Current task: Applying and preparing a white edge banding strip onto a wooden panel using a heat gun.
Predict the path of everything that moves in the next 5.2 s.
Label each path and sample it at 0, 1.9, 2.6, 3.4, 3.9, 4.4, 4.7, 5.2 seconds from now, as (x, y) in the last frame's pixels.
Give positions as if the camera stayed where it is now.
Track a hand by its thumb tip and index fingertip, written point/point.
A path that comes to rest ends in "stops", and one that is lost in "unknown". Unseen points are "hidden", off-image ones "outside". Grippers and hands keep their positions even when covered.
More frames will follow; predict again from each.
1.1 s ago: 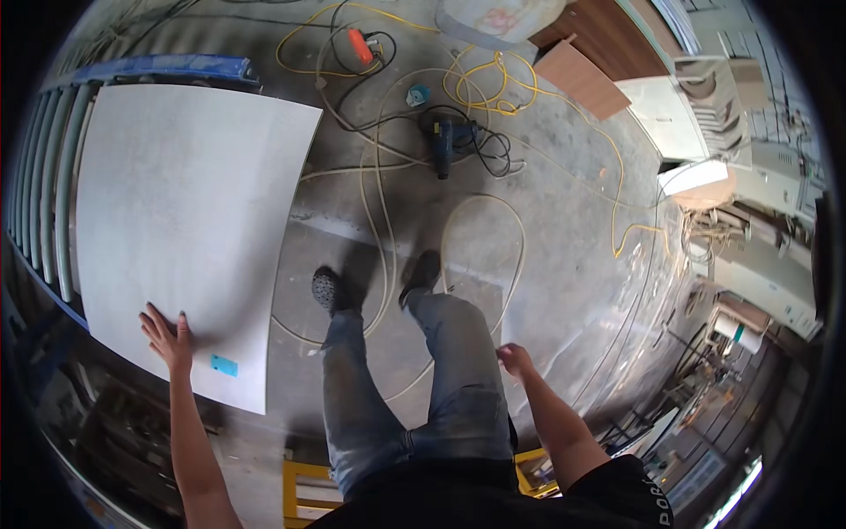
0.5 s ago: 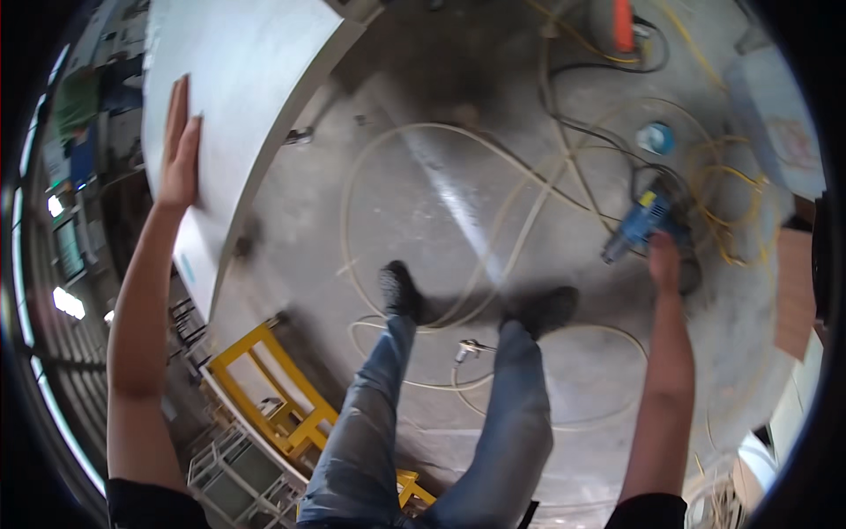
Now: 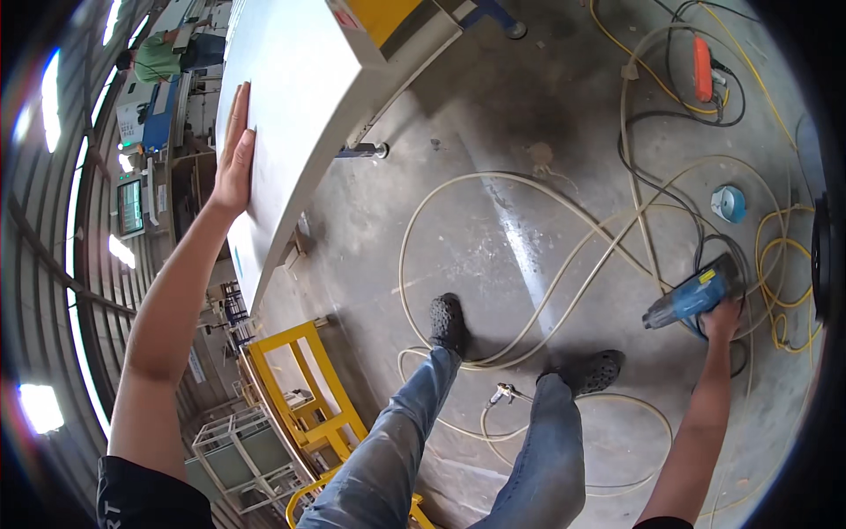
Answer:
blue heat gun: (695, 294) (215, 478) (257, 454) (268, 394) (190, 374) hidden hidden (618, 207)
large light grey wooden panel with blue sticker: (280, 106) (280, 106) (280, 106) (280, 106) (280, 106) (243, 108) (239, 94) (253, 110)
left hand: (249, 133)/(246, 87) (280, 482)/(335, 498) (290, 458)/(305, 446) (298, 414)/(314, 405) (244, 387)/(271, 390) (272, 290)/(296, 267) (255, 293)/(284, 275) (254, 295)/(280, 288)
right hand: (708, 318)/(721, 300) outside (349, 499)/(381, 490) (316, 429)/(328, 430) (265, 465)/(273, 451) (282, 407)/(299, 243) (693, 132)/(721, 22) (654, 321)/(667, 333)

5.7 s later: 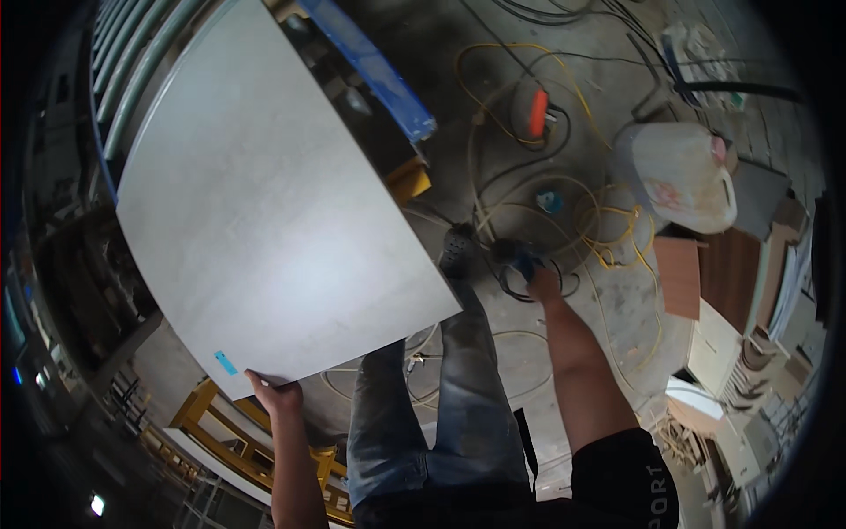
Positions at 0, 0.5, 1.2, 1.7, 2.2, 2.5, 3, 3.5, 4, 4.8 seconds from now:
blue heat gun: (518, 259) hidden hidden hidden hidden hidden hidden hidden (554, 208) (554, 208)
large light grey wooden panel with blue sticker: (271, 212) (265, 212) (245, 241) (254, 230) (265, 204) (265, 197) (265, 205) (287, 192) (290, 181) (306, 214)
left hand: (244, 370)/(257, 354) (247, 373)/(262, 356) (260, 385)/(272, 367) (182, 322)/(194, 318) (157, 243)/(168, 245) (151, 224)/(163, 229) (161, 238)/(151, 243) (238, 317)/(209, 306) (241, 317)/(210, 304) (394, 212)/(376, 157)
right hand: (530, 281)/(534, 273) (466, 190)/(468, 184) (316, 92)/(327, 77) (459, 265)/(483, 239) (440, 308)/(454, 282) (417, 306)/(427, 282) (403, 306)/(422, 281) (397, 289)/(406, 280) (393, 286)/(401, 284) (480, 292)/(486, 292)

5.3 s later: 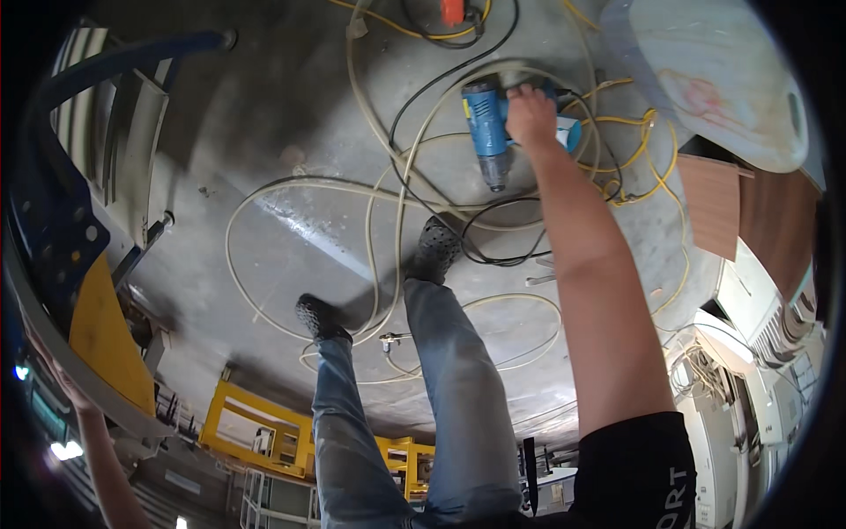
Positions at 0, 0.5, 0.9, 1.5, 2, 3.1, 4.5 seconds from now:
blue heat gun: (488, 127) (494, 134) (483, 315) outside outside (298, 477) (264, 476)
left hand: (56, 357)/(29, 296) (63, 347)/(33, 297) (55, 313)/(26, 277) (296, 512)/(311, 474) outside/(333, 490) (273, 519)/(273, 479) (252, 488)/(259, 470)
right hand: (516, 106)/(512, 95) (532, 147)/(527, 128) (507, 338)/(513, 314) (360, 502)/(350, 495) (386, 508)/(385, 498) (309, 499)/(309, 488) (294, 482)/(287, 478)

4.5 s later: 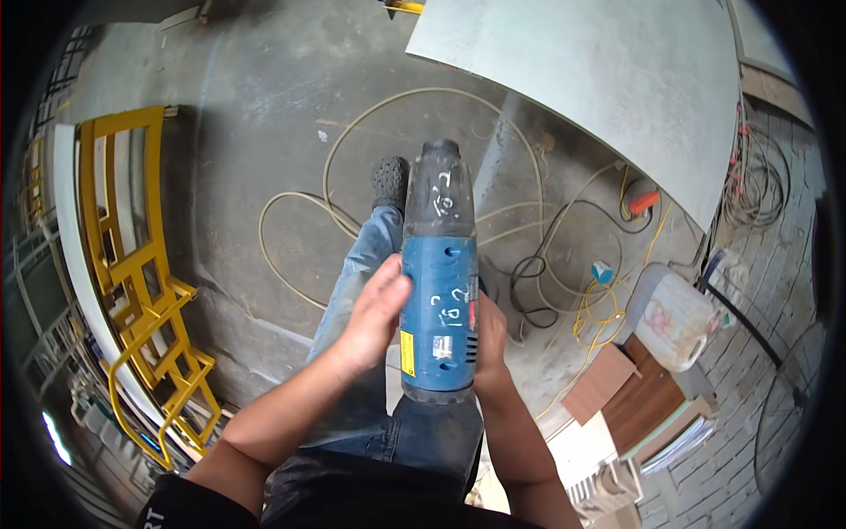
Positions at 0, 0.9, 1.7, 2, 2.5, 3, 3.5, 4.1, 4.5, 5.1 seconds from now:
blue heat gun: (439, 278) (408, 216) (399, 212) (395, 207) (421, 216) (433, 223) (378, 202) (399, 208) (432, 222) (466, 227)
left hand: (418, 280)/(428, 264) (363, 309)/(361, 286) (366, 308)/(367, 288) (361, 296)/(366, 270) (360, 310)/(359, 290) (362, 308)/(360, 288) unknown
right hand: (442, 318)/(456, 305) (410, 256)/(422, 246) (402, 253)/(418, 233) (398, 247)/(414, 230) (421, 257)/(435, 244) (426, 265)/(442, 249) (385, 250)/(402, 230) (402, 257)/(419, 237) (430, 269)/(445, 252) (461, 271)/(477, 257)

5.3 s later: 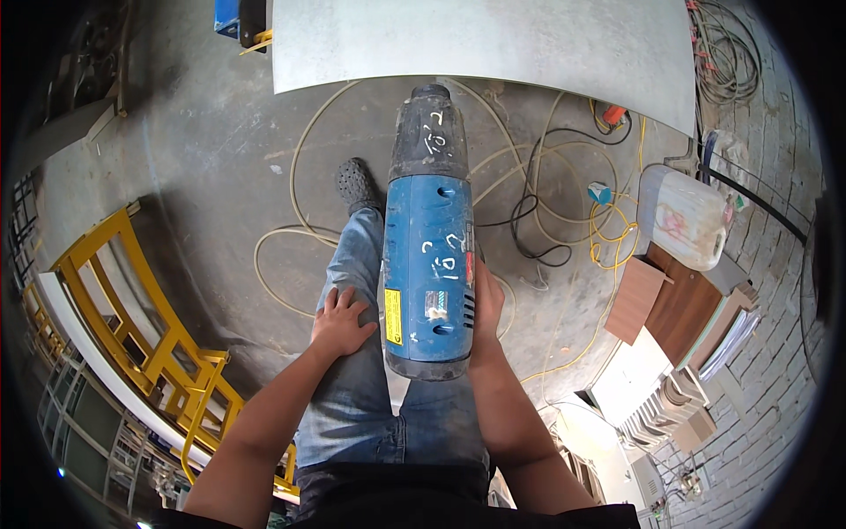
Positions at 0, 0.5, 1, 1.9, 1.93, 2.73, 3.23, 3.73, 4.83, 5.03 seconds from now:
blue heat gun: (430, 235) (460, 231) (496, 225) (553, 215) (557, 214) (618, 216) (635, 206) (647, 202) stops
right hand: (442, 281)/(451, 263) (467, 280)/(478, 261) (492, 272)/(506, 254) (543, 259)/(544, 243) (547, 257)/(547, 241) (587, 249)/(604, 236) (618, 243)/(622, 227) (594, 237)/(635, 230) (645, 247)/(637, 228) (633, 245)/(636, 230)

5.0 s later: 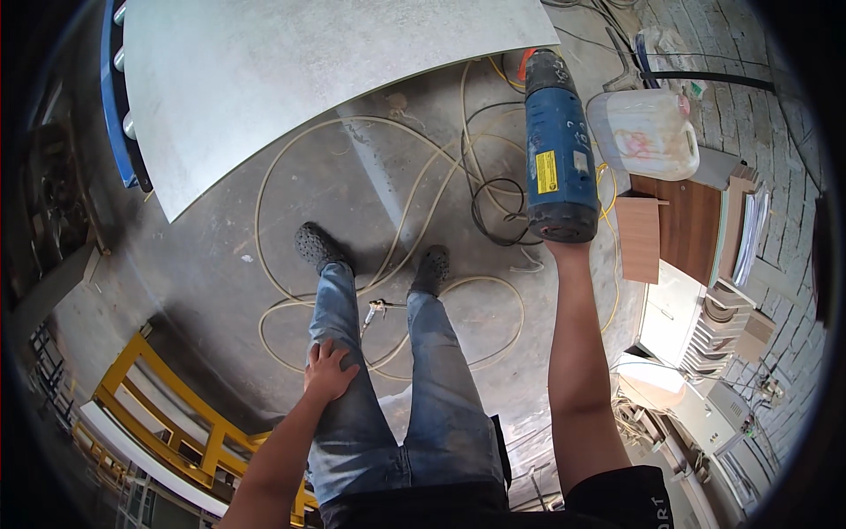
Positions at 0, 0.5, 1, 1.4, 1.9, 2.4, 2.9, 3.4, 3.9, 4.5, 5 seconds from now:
blue heat gun: (558, 145) (525, 167) (502, 178) (468, 196) (441, 208) (415, 223) (382, 236) (346, 256) (318, 271) (283, 289) (263, 293)
right hand: (560, 193)/(560, 175) (523, 204)/(523, 193) (520, 216)/(506, 200) (503, 226)/(481, 219) (450, 253)/(461, 236) (428, 267)/(441, 251) (405, 270)/(405, 246) (372, 293)/(385, 283) (344, 309)/(348, 271) (311, 329)/(315, 299) (295, 327)/(289, 305)

